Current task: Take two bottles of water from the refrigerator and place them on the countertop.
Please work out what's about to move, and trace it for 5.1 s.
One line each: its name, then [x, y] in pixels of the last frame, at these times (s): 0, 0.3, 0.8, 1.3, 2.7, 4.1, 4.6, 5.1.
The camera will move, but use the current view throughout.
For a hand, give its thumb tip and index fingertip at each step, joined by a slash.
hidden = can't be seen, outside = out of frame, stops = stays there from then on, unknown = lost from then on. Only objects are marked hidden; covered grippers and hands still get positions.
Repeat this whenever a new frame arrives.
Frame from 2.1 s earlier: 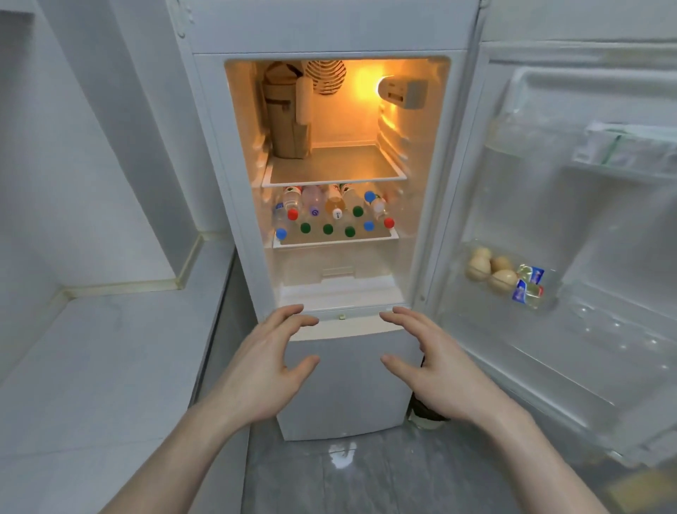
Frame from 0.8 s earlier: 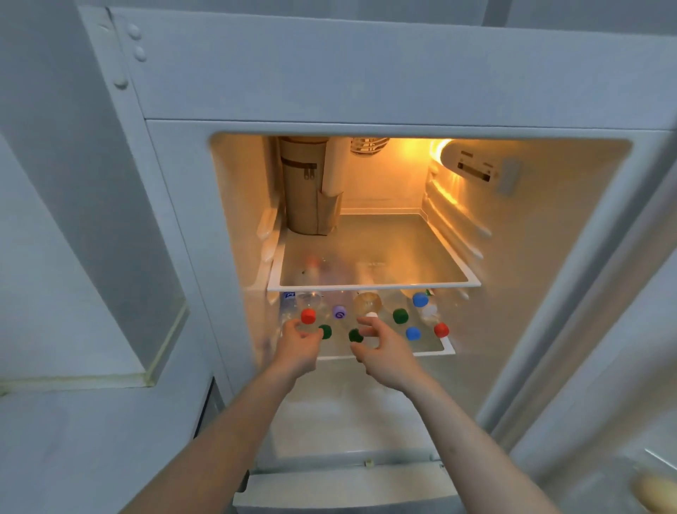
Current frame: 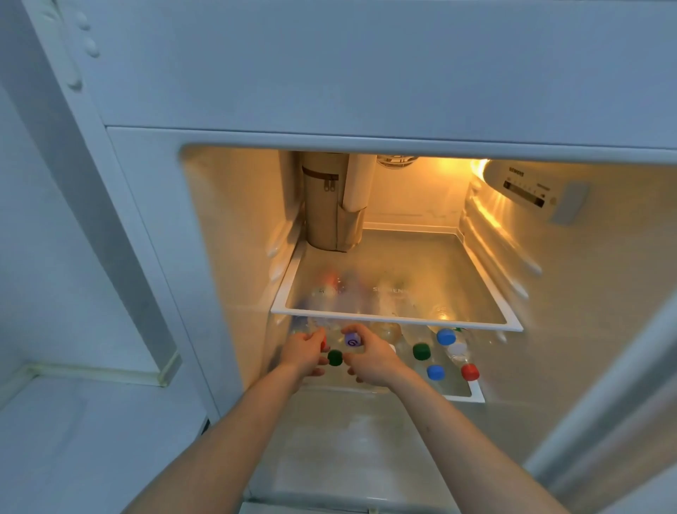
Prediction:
red-capped bottle with red label: [327, 313] [323, 309] [312, 327] [298, 377] outside hidden hidden hidden
purple bottle with purple cap: [357, 313] [357, 313] [360, 329] [364, 372] outside hidden hidden hidden
left hand: [320, 329]/[325, 345] [322, 337]/[323, 347] [308, 345]/[304, 343] [286, 389]/[279, 391] outside unknown
right hand: [345, 354]/[340, 333] [342, 353]/[345, 337] [353, 352]/[357, 352] [371, 393]/[376, 390] outside unknown

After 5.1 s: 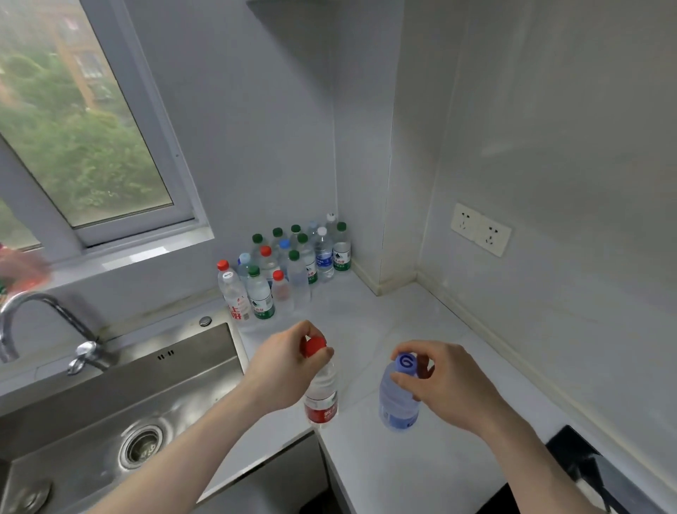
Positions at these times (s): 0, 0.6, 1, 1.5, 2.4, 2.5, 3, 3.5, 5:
red-capped bottle with red label: [320, 387] [310, 304] [314, 282] [315, 278] [313, 264] [313, 262] [309, 261] [309, 261] hidden
purple bottle with purple cap: [400, 394] [351, 304] [339, 287] [341, 277] [330, 265] [330, 264] [328, 261] [328, 261] hidden
left hand: [331, 345]/[321, 346] [316, 278]/[311, 275] [318, 256]/[312, 254] [319, 253]/[316, 249] [310, 239]/[311, 243] [306, 240]/[310, 243] [286, 258]/[292, 249] [286, 302]/[294, 289] unknown
right hand: [398, 375]/[397, 367] [355, 295]/[354, 288] [341, 276]/[341, 271] [345, 267]/[344, 263] [336, 252]/[330, 253] [337, 250]/[329, 251] [324, 259]/[326, 242] [324, 303]/[329, 283] unknown

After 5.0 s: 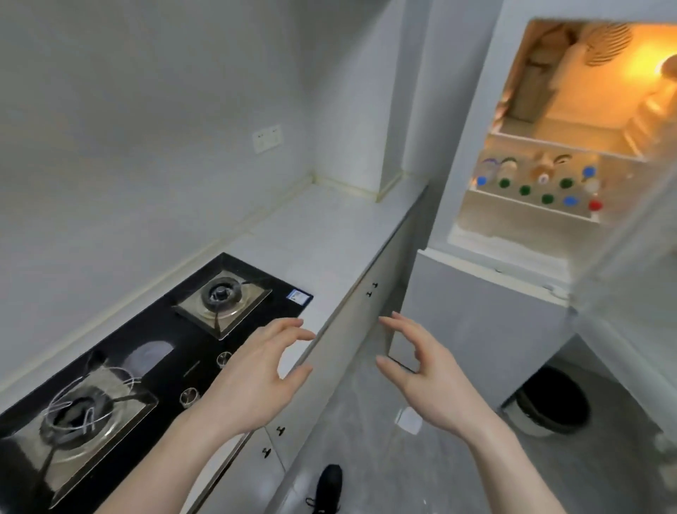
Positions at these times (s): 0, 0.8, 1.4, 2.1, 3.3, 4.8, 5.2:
white-capped bottle of amber drink: [543, 167] [543, 167] [543, 167] [543, 167] [543, 167] [527, 157] [510, 175]
clear unlabelled bottle with blue cap: [587, 167] [587, 167] [587, 167] [587, 167] [587, 167] [576, 165] [553, 183]
left hand: [311, 361]/[316, 330] [398, 247]/[406, 233] [473, 223]/[485, 211] [537, 194]/[542, 186] [547, 175]/[542, 184] [517, 152]/[511, 156] [511, 160]/[507, 161]
right hand: [379, 358]/[379, 318] [455, 254]/[467, 230] [536, 236]/[555, 214] [590, 192]/[602, 176] [582, 164]/[582, 169] [593, 173]/[602, 166] [577, 168]/[574, 173]

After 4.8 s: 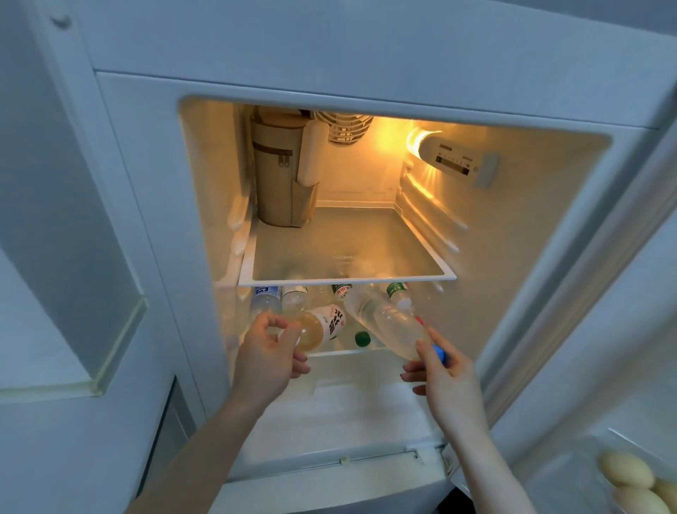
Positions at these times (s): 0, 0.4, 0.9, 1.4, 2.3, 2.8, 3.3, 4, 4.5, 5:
white-capped bottle of amber drink: [315, 326] [303, 404] [284, 498] outside hidden hidden hidden hidden hidden hidden
clear unlabelled bottle with blue cap: [391, 323] [379, 389] [340, 461] outside hidden hidden hidden hidden hidden hidden
left hand: [296, 321]/[289, 327] [292, 360]/[286, 367] [285, 462]/[273, 471] outside unknown
right hand: [422, 342]/[424, 318] [402, 352]/[401, 358] [337, 438]/[337, 430] outside unknown

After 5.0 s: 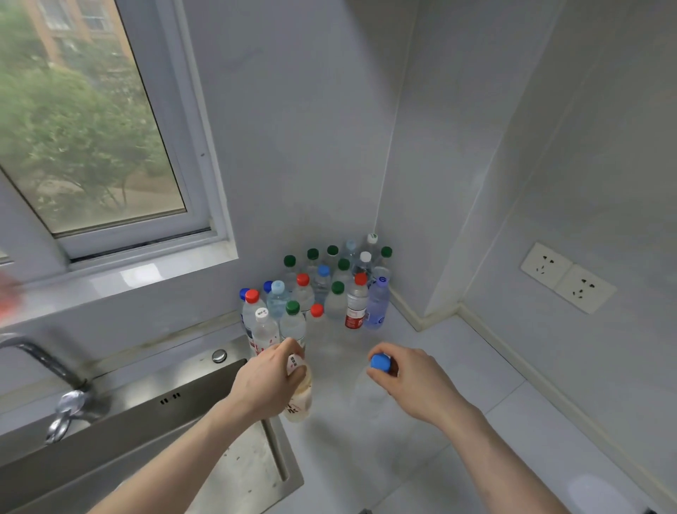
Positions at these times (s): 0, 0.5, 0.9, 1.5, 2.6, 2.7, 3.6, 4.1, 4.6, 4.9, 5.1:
white-capped bottle of amber drink: [299, 390] [290, 367] [281, 352] [275, 351] [291, 387] [291, 387] hidden hidden hidden hidden hidden
clear unlabelled bottle with blue cap: [372, 390] [336, 354] [315, 342] [300, 343] [321, 380] [321, 380] hidden hidden hidden hidden hidden
left hand: [303, 362]/[300, 354] [290, 343]/[286, 337] [282, 328]/[275, 326] [277, 332]/[271, 321] [450, 492]/[463, 474] outside unknown
right hand: [372, 367]/[375, 363] [332, 336]/[334, 332] [308, 327]/[311, 322] [308, 328]/[303, 314] outside/[572, 509] outside unknown

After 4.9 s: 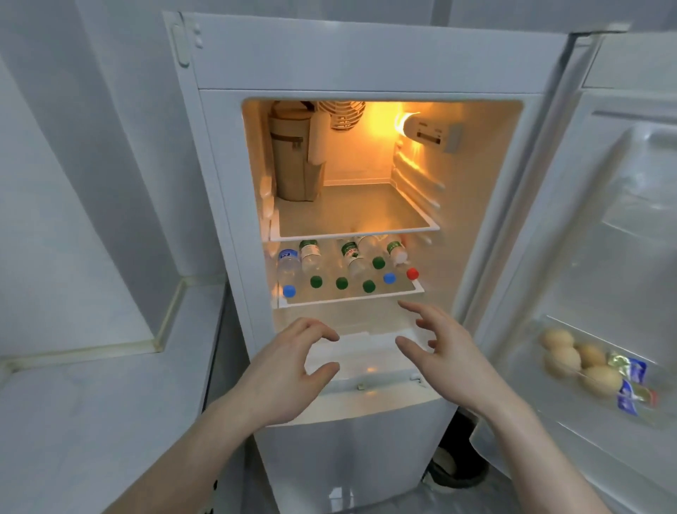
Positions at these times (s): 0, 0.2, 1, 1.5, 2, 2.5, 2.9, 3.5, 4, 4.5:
green-capped bottle with green and white label: [371, 251] [371, 251] [371, 251] [369, 242] [356, 257] [350, 259] [339, 292] [277, 467] outside outside
white-capped bottle with pale green label: [397, 251] [397, 251] [397, 251] [397, 251] [397, 249] [402, 248] [393, 256] [333, 406] [253, 489] outside
left hand: [338, 360]/[339, 337] [354, 318]/[354, 297] [391, 248]/[380, 266] [368, 251]/[373, 262] [348, 266]/[350, 278] [331, 268]/[329, 279] [318, 283]/[310, 290] [264, 424]/[257, 430] outside outside
right hand: [399, 336]/[399, 299] [404, 301]/[404, 273] [407, 269]/[409, 250] [402, 264]/[409, 247] [392, 251]/[400, 246] [403, 250]/[404, 244] [413, 256]/[409, 248] [335, 376]/[330, 365] [243, 466]/[249, 451] outside

